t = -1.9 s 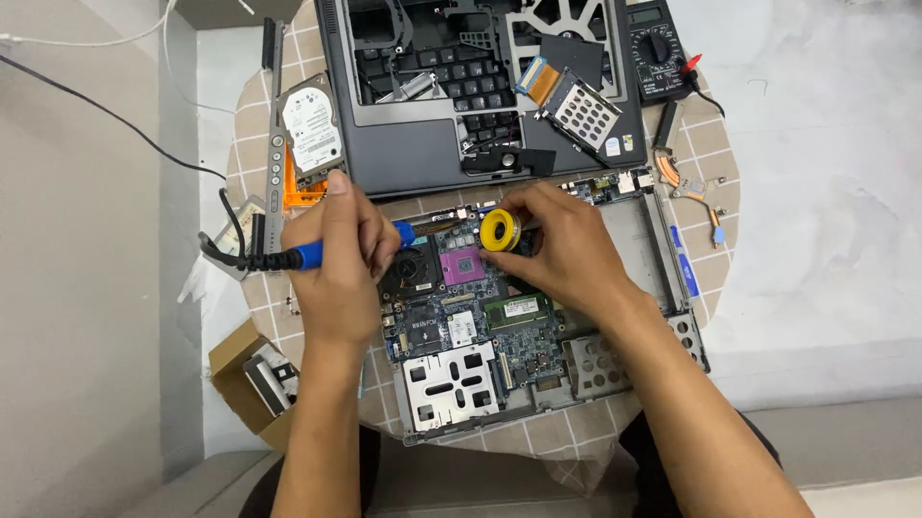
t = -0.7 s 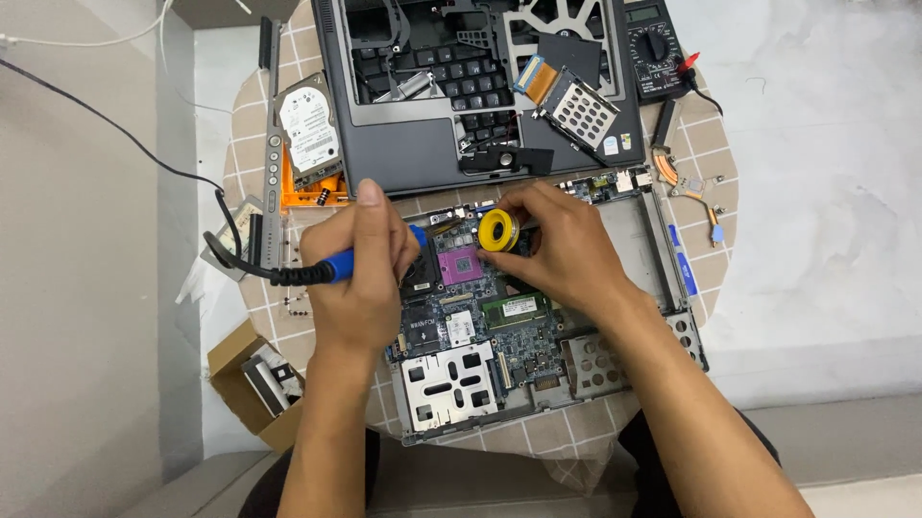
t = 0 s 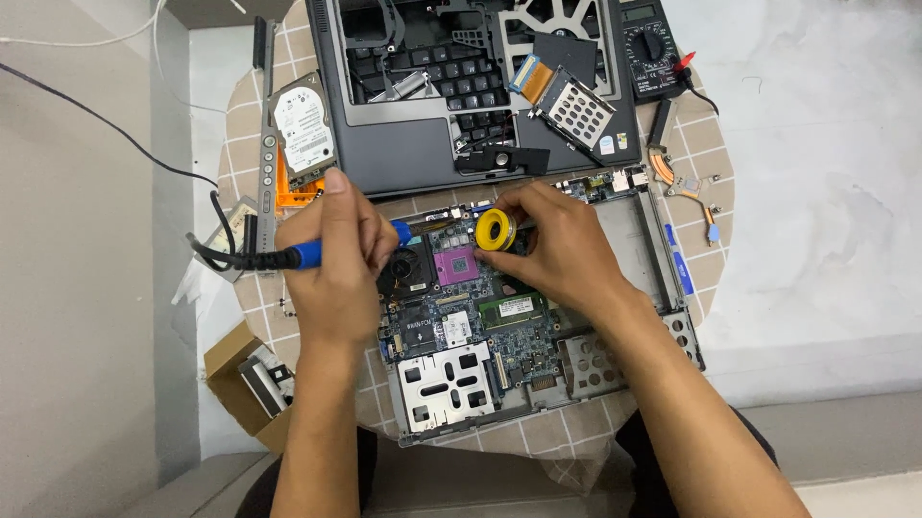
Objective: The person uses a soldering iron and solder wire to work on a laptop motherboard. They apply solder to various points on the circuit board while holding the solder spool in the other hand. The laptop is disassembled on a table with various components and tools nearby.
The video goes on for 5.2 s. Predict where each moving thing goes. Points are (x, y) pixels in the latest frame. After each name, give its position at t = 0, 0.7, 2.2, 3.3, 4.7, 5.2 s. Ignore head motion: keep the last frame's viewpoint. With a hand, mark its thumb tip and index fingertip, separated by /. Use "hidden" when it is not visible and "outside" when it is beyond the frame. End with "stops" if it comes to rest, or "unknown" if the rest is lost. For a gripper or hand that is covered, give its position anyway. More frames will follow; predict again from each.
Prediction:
blue-handled soldering iron: (310, 253) (306, 253) (330, 253) (338, 235) (345, 246) (309, 249)
left hand: (332, 173)/(378, 256) (335, 172)/(374, 255) (358, 172)/(393, 265) (370, 155)/(398, 253) (379, 165)/(407, 259) (341, 160)/(375, 261)

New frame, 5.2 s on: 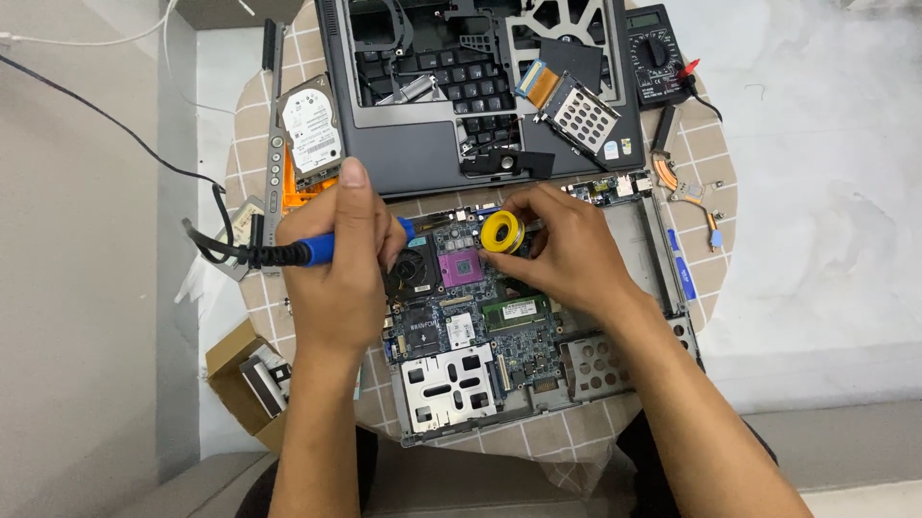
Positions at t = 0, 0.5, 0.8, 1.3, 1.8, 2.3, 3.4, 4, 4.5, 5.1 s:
blue-handled soldering iron: (321, 249) (313, 249) (311, 252) (313, 254) (339, 249) (350, 254) (337, 260) (339, 236) (345, 226) (348, 226)
left hand: (354, 163)/(385, 262) (342, 166)/(380, 262) (343, 166)/(377, 263) (343, 169)/(382, 266) (369, 169)/(398, 265) (387, 172)/(408, 267) (367, 183)/(393, 272) (369, 163)/(394, 253) (372, 156)/(397, 247) (374, 153)/(403, 245)

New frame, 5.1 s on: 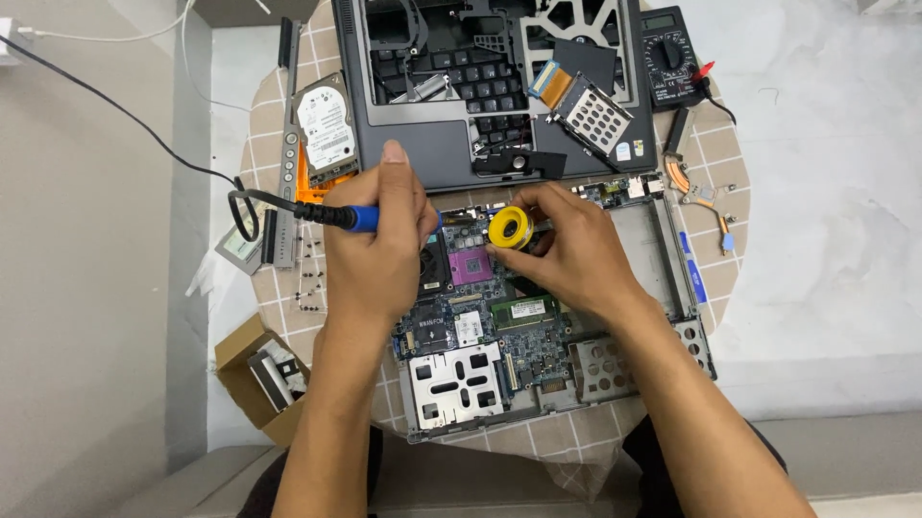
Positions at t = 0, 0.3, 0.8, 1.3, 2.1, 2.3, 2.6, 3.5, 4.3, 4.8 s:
blue-handled soldering iron: (366, 219) (368, 218) (356, 224) (266, 235) (283, 227) (291, 233) (315, 251) (338, 228) (349, 224) (363, 216)
yellow solder wire spool: (510, 227) (522, 221) (542, 215) (582, 212) (568, 180) (614, 182) (615, 223) (604, 243) (642, 221) (629, 230)
left hand: (393, 148)/(419, 238) (394, 148)/(420, 240) (392, 151)/(415, 239) (209, 165)/(257, 239) (166, 184)/(224, 257) (184, 186)/(231, 261) (294, 189)/(310, 250) (374, 162)/(391, 231) (380, 157)/(402, 227) (399, 152)/(419, 213)
right hand: (499, 254)/(514, 209) (506, 247)/(526, 201) (520, 243)/(533, 197) (575, 232)/(553, 202) (592, 187)/(553, 169) (586, 210)/(609, 160) (597, 255)/(614, 199) (582, 268)/(601, 223) (622, 244)/(637, 200) (613, 255)/(625, 209)

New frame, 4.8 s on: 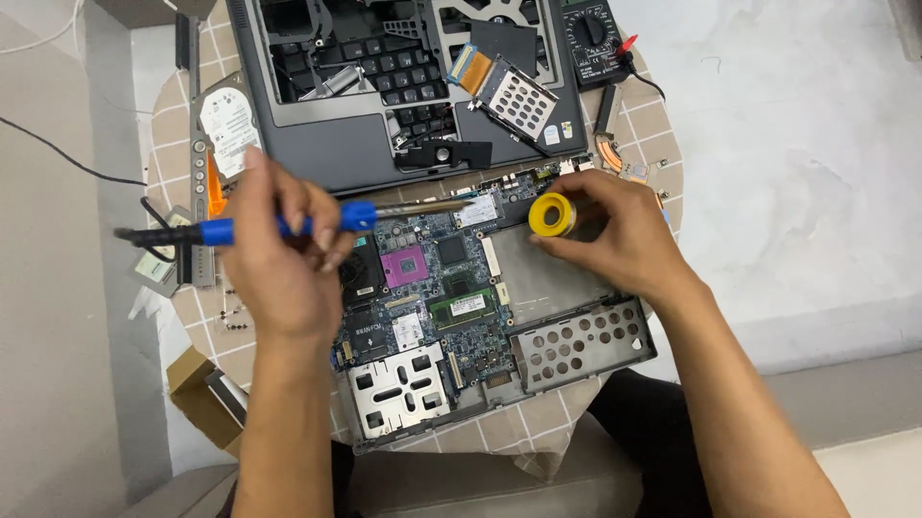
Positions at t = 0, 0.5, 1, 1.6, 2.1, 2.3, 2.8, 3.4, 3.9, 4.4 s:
blue-handled soldering iron: (223, 232) (334, 265) (347, 262) (367, 270) (377, 266) (376, 265) (379, 265) (385, 267) (387, 266) (390, 260)
left hand: (258, 157)/(295, 222) (376, 198)/(398, 269) (388, 196)/(408, 266) (408, 197)/(427, 276) (420, 197)/(433, 276) (418, 195)/(431, 274) (422, 196)/(435, 274) (427, 198)/(440, 279) (427, 196)/(440, 277) (429, 189)/(445, 272)

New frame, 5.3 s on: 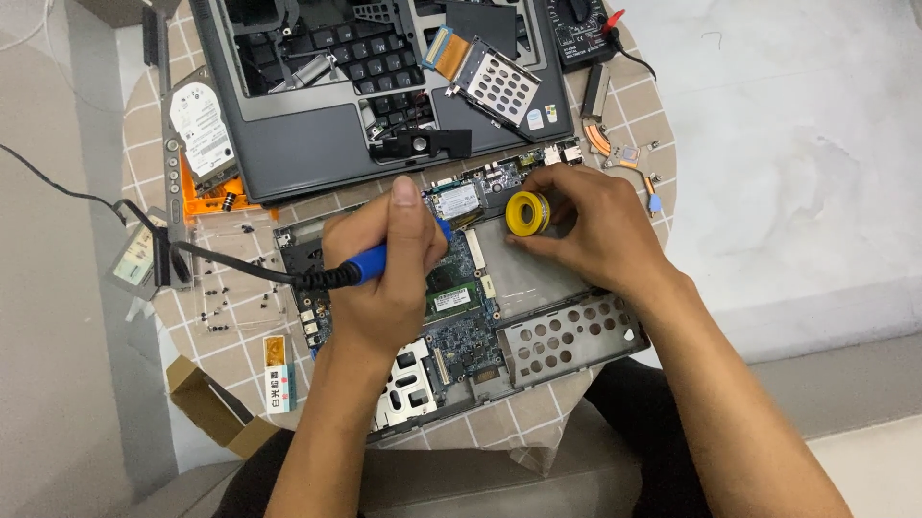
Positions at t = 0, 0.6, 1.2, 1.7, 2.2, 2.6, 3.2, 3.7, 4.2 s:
blue-handled soldering iron: (370, 263) (370, 264) (367, 266) (351, 261) (351, 262) (353, 265) outside (1, 342) (44, 333)
left hand: (403, 182)/(430, 269) (403, 185)/(431, 271) (403, 186)/(431, 274) (390, 182)/(419, 271) (391, 184)/(421, 270) (394, 184)/(419, 275) (32, 257)/(58, 404) (81, 259)/(68, 381) (116, 261)/(100, 373)
right hand: (518, 241)/(523, 188) (517, 238)/(522, 188) (518, 236)/(526, 185) (518, 234)/(525, 183) (518, 236)/(525, 185) (516, 240)/(527, 189) (504, 237)/(519, 188) stops

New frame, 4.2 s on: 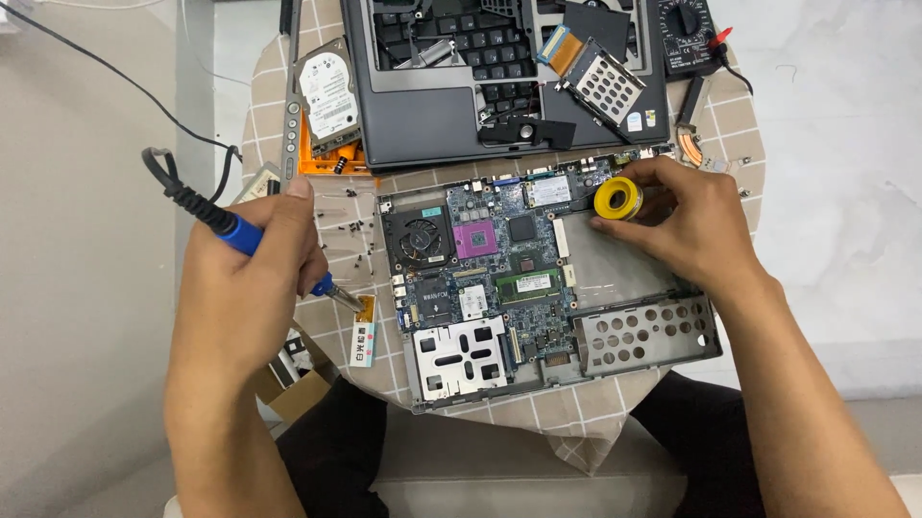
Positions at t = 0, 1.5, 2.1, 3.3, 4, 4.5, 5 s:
blue-handled soldering iron: (246, 237) (210, 235) (424, 210) (435, 218) (475, 230) (504, 239) (515, 243)
left hand: (303, 186)/(282, 280) (278, 145)/(308, 246) (419, 151)/(448, 225) (473, 153)/(487, 236) (523, 162)/(528, 248) (552, 171)/(550, 257) (560, 175)/(559, 264)

